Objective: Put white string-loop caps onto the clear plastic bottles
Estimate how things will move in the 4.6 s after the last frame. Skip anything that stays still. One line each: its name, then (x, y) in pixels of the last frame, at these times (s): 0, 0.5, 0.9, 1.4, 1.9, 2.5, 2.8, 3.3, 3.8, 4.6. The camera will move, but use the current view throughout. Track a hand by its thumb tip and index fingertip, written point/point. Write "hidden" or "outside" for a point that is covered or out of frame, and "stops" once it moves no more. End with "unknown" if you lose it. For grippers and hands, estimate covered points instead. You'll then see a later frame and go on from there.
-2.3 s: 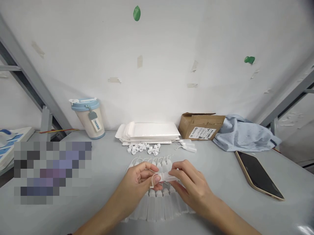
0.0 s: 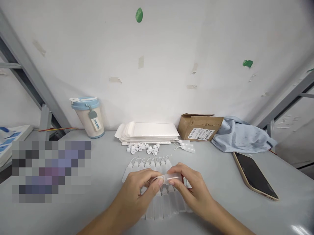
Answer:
clear plastic bottle: (172, 178) (173, 176) (172, 180) (174, 178) (173, 184) (174, 174) (191, 149) (190, 151) (190, 151) (192, 155)
small white cap: (162, 179) (164, 177) (161, 180) (163, 180) (165, 184) (166, 174) (184, 146) (182, 150) (184, 150) (184, 152)
left hand: (162, 178)/(165, 190) (161, 175)/(159, 190) (162, 182)/(163, 190) (163, 183)/(164, 192) (165, 181)/(163, 202) (162, 181)/(159, 191) (130, 151)/(135, 151) (132, 153)/(136, 154) stops
right hand: (171, 179)/(168, 177) (173, 176)/(172, 173) (171, 182)/(168, 178) (171, 177)/(169, 179) (177, 179)/(168, 183) (173, 165)/(176, 184) (188, 147)/(185, 148) (187, 151)/(189, 152) (186, 150)/(187, 151) (173, 168)/(168, 168)

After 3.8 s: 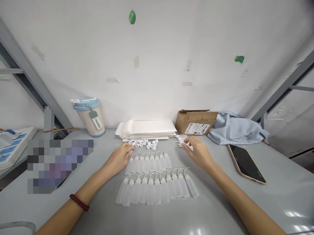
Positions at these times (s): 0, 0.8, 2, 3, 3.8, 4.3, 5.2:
clear plastic bottle: (168, 161) (171, 158) (159, 167) (164, 167) (164, 168) stops
small white cap: (132, 149) (130, 151) (153, 162) (157, 166) (157, 169) stops
left hand: (131, 151)/(136, 150) (131, 150)/(135, 150) (155, 163)/(157, 161) (157, 163)/(158, 168) (160, 172)/(159, 176) (160, 168)/(159, 184) (159, 167)/(152, 183)
right hand: (182, 144)/(183, 144) (171, 160)/(166, 160) (168, 179)/(159, 180) (167, 165)/(166, 170) (167, 164)/(164, 168) (167, 165)/(159, 169) (165, 166)/(163, 174)

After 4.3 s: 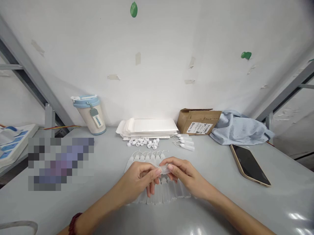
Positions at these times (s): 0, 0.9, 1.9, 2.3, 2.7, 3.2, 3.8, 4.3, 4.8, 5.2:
clear plastic bottle: (166, 170) (168, 169) (190, 149) (189, 148) (190, 151) stops
clear plastic bottle: (162, 158) (162, 158) (162, 158) (162, 158) (165, 162) (171, 157) (160, 165) (163, 168) stops
small white cap: (160, 170) (161, 170) (183, 147) stops
small white cap: hidden hidden (131, 145) (131, 146) (131, 147) (130, 145) (154, 161) (157, 168) (158, 170) (158, 171)
left hand: (161, 169)/(160, 185) (160, 167)/(153, 183) (131, 146)/(130, 146) (132, 148)/(132, 147) (132, 148)/(132, 147) (133, 145)/(131, 145) (155, 162)/(157, 160) (158, 169)/(161, 169) (158, 165)/(155, 180) (158, 173)/(162, 172)
right hand: (168, 166)/(160, 170) (167, 166)/(164, 174) (189, 151)/(187, 148) (190, 150)/(188, 145) (170, 170)/(162, 166) (172, 160)/(167, 160) (170, 178)/(166, 183) (170, 170)/(171, 176) (169, 169)/(170, 176) (169, 168)/(170, 175)

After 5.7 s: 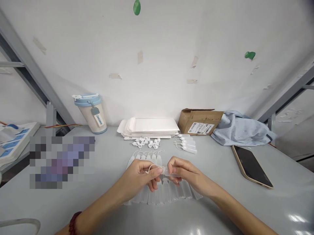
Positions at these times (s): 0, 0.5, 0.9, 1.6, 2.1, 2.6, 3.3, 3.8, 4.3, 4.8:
clear plastic bottle: (167, 171) (167, 171) (169, 171) (168, 164) (169, 165) (169, 167) (168, 165) (169, 168) (185, 149) (194, 141)
small white cap: (161, 170) (160, 170) (161, 170) (159, 167) (160, 168) (161, 170) (161, 167) (160, 168) (177, 147) (185, 139)
left hand: (163, 168)/(159, 183) (162, 167)/(160, 182) (163, 172)/(165, 173) (162, 164)/(162, 181) (161, 169)/(161, 182) (163, 173)/(162, 184) (161, 165)/(164, 175) (160, 165)/(155, 181) (140, 145)/(140, 148) (134, 146)/(138, 143)
right hand: (171, 167)/(172, 175) (171, 167)/(169, 174) (172, 167)/(170, 173) (170, 165)/(166, 163) (172, 163)/(167, 164) (172, 165)/(169, 169) (171, 160)/(171, 169) (169, 168)/(166, 165) (179, 150)/(179, 149) (191, 140)/(189, 139)

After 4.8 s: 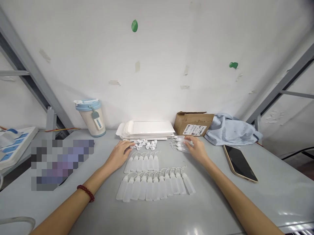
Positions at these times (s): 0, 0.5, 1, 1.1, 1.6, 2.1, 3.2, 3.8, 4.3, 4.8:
clear plastic bottle: (156, 163) (156, 163) (156, 160) (157, 161) (167, 160) (165, 157) (162, 165) (164, 169) (164, 169) (163, 166)
small white cap: hidden hidden (135, 146) (136, 147) (140, 150) (141, 152) (156, 164) (157, 168) (158, 169) (156, 166)
left hand: (132, 147)/(136, 145) (132, 148)/(134, 146) (135, 148)/(137, 145) (136, 149)/(138, 145) (139, 151)/(143, 148) (141, 153)/(145, 150) (155, 164)/(156, 163) (156, 169)/(160, 167) (158, 168)/(162, 171) (158, 164)/(160, 166)
right hand: (185, 141)/(184, 140) (168, 160)/(161, 156) (163, 168)/(154, 164) (163, 166)/(155, 163) (167, 158)/(163, 161) (165, 163)/(162, 164) (168, 174)/(155, 177) (164, 173)/(165, 173) (162, 171)/(167, 171) (163, 167)/(163, 163)

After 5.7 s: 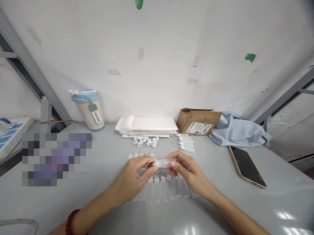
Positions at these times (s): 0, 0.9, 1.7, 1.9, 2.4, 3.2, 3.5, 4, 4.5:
clear plastic bottle: (167, 163) (166, 164) (167, 166) (168, 167) (167, 169) (167, 169) (168, 168) (187, 145) (190, 153)
small white cap: (158, 163) (157, 165) (160, 167) (160, 168) (160, 171) (158, 171) (159, 170) (179, 144) (183, 152)
left hand: (157, 166)/(159, 171) (158, 164)/(156, 178) (159, 168)/(160, 180) (160, 169)/(155, 184) (161, 173)/(158, 184) (159, 168)/(153, 182) (160, 170)/(155, 180) (131, 143)/(140, 141) (128, 145)/(138, 142)
right hand: (170, 161)/(167, 163) (168, 166)/(165, 162) (171, 162)/(169, 166) (170, 164)/(169, 168) (170, 162)/(173, 169) (169, 160)/(175, 169) (169, 160)/(177, 169) (187, 143)/(189, 146) (191, 154)/(194, 154)

